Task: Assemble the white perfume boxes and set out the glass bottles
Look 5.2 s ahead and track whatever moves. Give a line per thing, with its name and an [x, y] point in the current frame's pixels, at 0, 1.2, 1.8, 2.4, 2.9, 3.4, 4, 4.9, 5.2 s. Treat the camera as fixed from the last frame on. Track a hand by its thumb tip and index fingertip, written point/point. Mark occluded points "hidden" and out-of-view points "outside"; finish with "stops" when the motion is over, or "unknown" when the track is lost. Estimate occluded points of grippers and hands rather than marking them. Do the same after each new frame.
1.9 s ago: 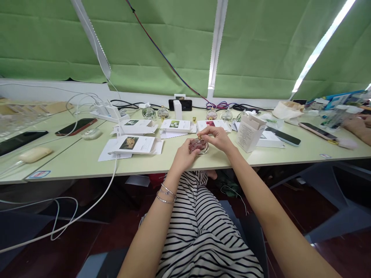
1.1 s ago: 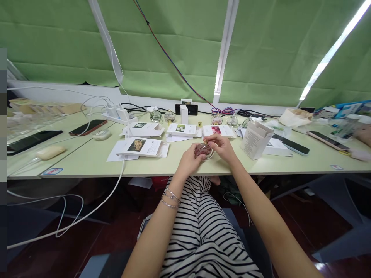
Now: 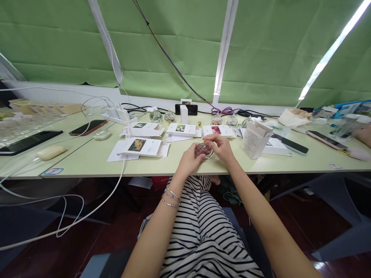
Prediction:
round glass bottle with dark pink petals: [203, 151] [204, 153] [204, 151] [204, 150] [203, 151] [204, 151] [204, 150] [233, 141] [227, 122]
gold bottle cap: [200, 124] hidden [203, 118] [205, 141] [206, 140] [206, 142] [205, 139] [226, 122] [219, 103]
white perfume box with printed text: [256, 140] [256, 140] [256, 140] [256, 140] [256, 140] [256, 140] [253, 138] [227, 136] [221, 144]
left hand: [205, 155]/[203, 146] [203, 157]/[203, 148] [203, 157]/[203, 148] [203, 155]/[203, 146] [203, 155]/[203, 146] [203, 155]/[203, 146] [204, 154]/[202, 147] [232, 145]/[230, 131] [231, 123]/[224, 115]
right hand: [206, 142]/[204, 141] [200, 123]/[196, 121] [205, 116]/[202, 112] [204, 154]/[202, 136] [207, 153]/[203, 135] [207, 153]/[203, 136] [248, 141]/[262, 132] [223, 154]/[220, 141] [223, 154]/[220, 143]

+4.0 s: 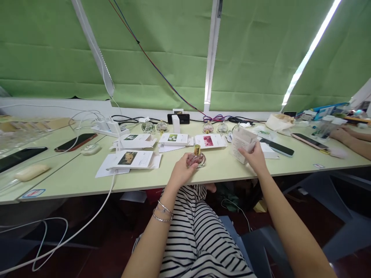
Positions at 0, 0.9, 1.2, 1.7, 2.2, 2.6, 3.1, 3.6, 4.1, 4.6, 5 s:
round glass bottle with dark pink petals: [197, 160] [220, 152] [214, 133] [216, 142] [222, 150] hidden hidden hidden hidden hidden hidden
gold bottle cap: [197, 149] [216, 133] [209, 115] [214, 129] [228, 145] [224, 150] hidden hidden hidden hidden hidden
white perfume box with printed text: [243, 144] [219, 145] [214, 153] [215, 154] [219, 155] [218, 154] [217, 152] [217, 152] [218, 154] [217, 156] [218, 158]
left hand: [197, 164]/[195, 157] [219, 156]/[218, 141] [218, 134]/[212, 126] [215, 145]/[212, 136] [229, 151]/[221, 148] [224, 152]/[224, 150] [217, 151]/[216, 147] [214, 151]/[214, 144] [215, 147]/[213, 134] [208, 145]/[214, 143] [209, 148]/[215, 146]
right hand: [239, 148]/[251, 138] [215, 163]/[212, 150] [215, 163]/[212, 151] [215, 162]/[213, 149] [215, 163]/[212, 153] [216, 164]/[212, 154] [216, 163]/[212, 153] [220, 158]/[225, 141] [223, 156]/[223, 145] [223, 157]/[224, 146] [224, 158]/[226, 146]

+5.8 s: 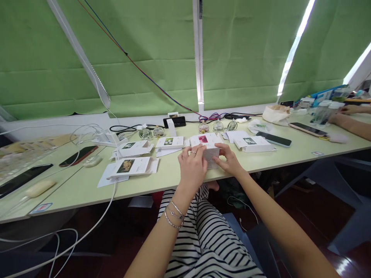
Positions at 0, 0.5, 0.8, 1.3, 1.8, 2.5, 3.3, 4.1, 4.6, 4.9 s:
white perfume box with printed text: [210, 156] [186, 116] [179, 128] stops
white perfume box with pink flower picture: [206, 139] [206, 139] [206, 139] [206, 139] [203, 143] [198, 164] stops
left hand: [202, 159]/[205, 148] [182, 172]/[181, 166] [183, 174]/[181, 168] unknown
right hand: [214, 158]/[214, 146] [191, 120]/[193, 108] [181, 128]/[182, 120] [179, 130]/[178, 125] [206, 151]/[199, 134] [212, 167]/[210, 149] [214, 165]/[209, 151] [216, 168]/[210, 153] [216, 168]/[211, 158] [216, 168]/[212, 160]

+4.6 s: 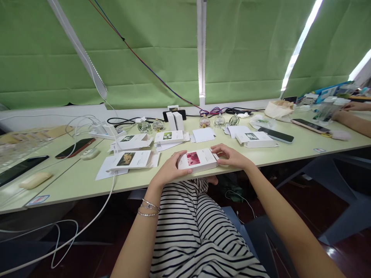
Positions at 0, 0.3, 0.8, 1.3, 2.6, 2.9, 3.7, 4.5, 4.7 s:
white perfume box with pink flower picture: [197, 160] [197, 159] [198, 160] [197, 160] [230, 138] stops
plain white cardboard insert: [203, 135] [203, 135] [203, 135] [203, 135] [203, 135] [203, 135] [203, 135] [195, 159] [197, 159]
right hand: [217, 162]/[212, 152] [217, 162]/[213, 155] [217, 158]/[213, 153] [215, 159]/[210, 151] [229, 153]/[230, 137] [227, 153]/[231, 137] [198, 145]/[197, 136] [205, 165]/[200, 158] [204, 165]/[204, 148]

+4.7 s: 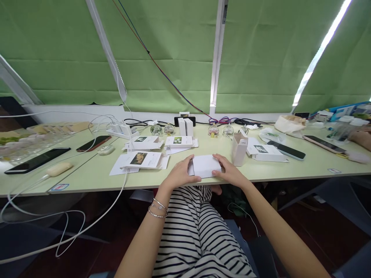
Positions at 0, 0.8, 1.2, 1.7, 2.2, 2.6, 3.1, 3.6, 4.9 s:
white perfume box with pink flower picture: [239, 149] [239, 149] [239, 149] [239, 149] [239, 149] [239, 149] [239, 149] hidden [219, 165]
plain white cardboard insert: [205, 165] [204, 167] [205, 169] [205, 169] [204, 167] [207, 154] [207, 159] [207, 159] [194, 153]
left hand: [201, 180]/[193, 155] [201, 178]/[194, 157] [201, 180]/[195, 158] [201, 181]/[195, 159] [201, 178]/[190, 151] [207, 167]/[193, 144] [214, 172]/[206, 154] [214, 172]/[207, 153] [207, 165]/[201, 152]
right hand: [213, 172]/[213, 155] [215, 177]/[213, 157] [217, 178]/[212, 158] [216, 181]/[211, 158] [215, 179]/[213, 157] [218, 169]/[217, 148] [214, 180]/[210, 156] unknown

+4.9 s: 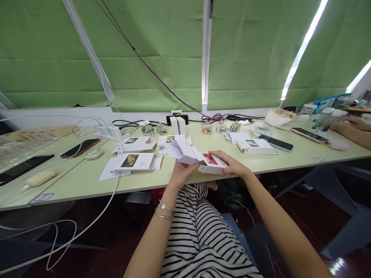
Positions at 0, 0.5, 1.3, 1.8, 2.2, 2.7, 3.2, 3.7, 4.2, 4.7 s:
white perfume box with pink flower picture: [212, 162] [213, 161] [212, 159] [220, 144] [231, 139] [233, 139] [232, 142] stops
plain white cardboard insert: [185, 151] [191, 153] [202, 155] hidden hidden hidden hidden hidden hidden hidden
round glass bottle with pale petals: [206, 128] [206, 128] [206, 128] [206, 128] [206, 128] [206, 128] [203, 129] [203, 129] [187, 153] [185, 159]
left hand: [199, 163]/[194, 150] [205, 167]/[202, 154] [204, 162]/[209, 157] [223, 160]/[232, 147] [204, 165]/[204, 152] [194, 164]/[193, 159] [194, 165]/[193, 160] [194, 167]/[193, 161] [200, 168]/[186, 148] [192, 167]/[188, 149]
right hand: [220, 173]/[208, 153] [220, 172]/[210, 151] [219, 171]/[210, 150] [218, 163]/[214, 153] [229, 150]/[234, 145] [229, 150]/[248, 140] [204, 128]/[210, 119] [203, 131]/[207, 126] [189, 152]/[196, 150] [198, 137]/[201, 132]

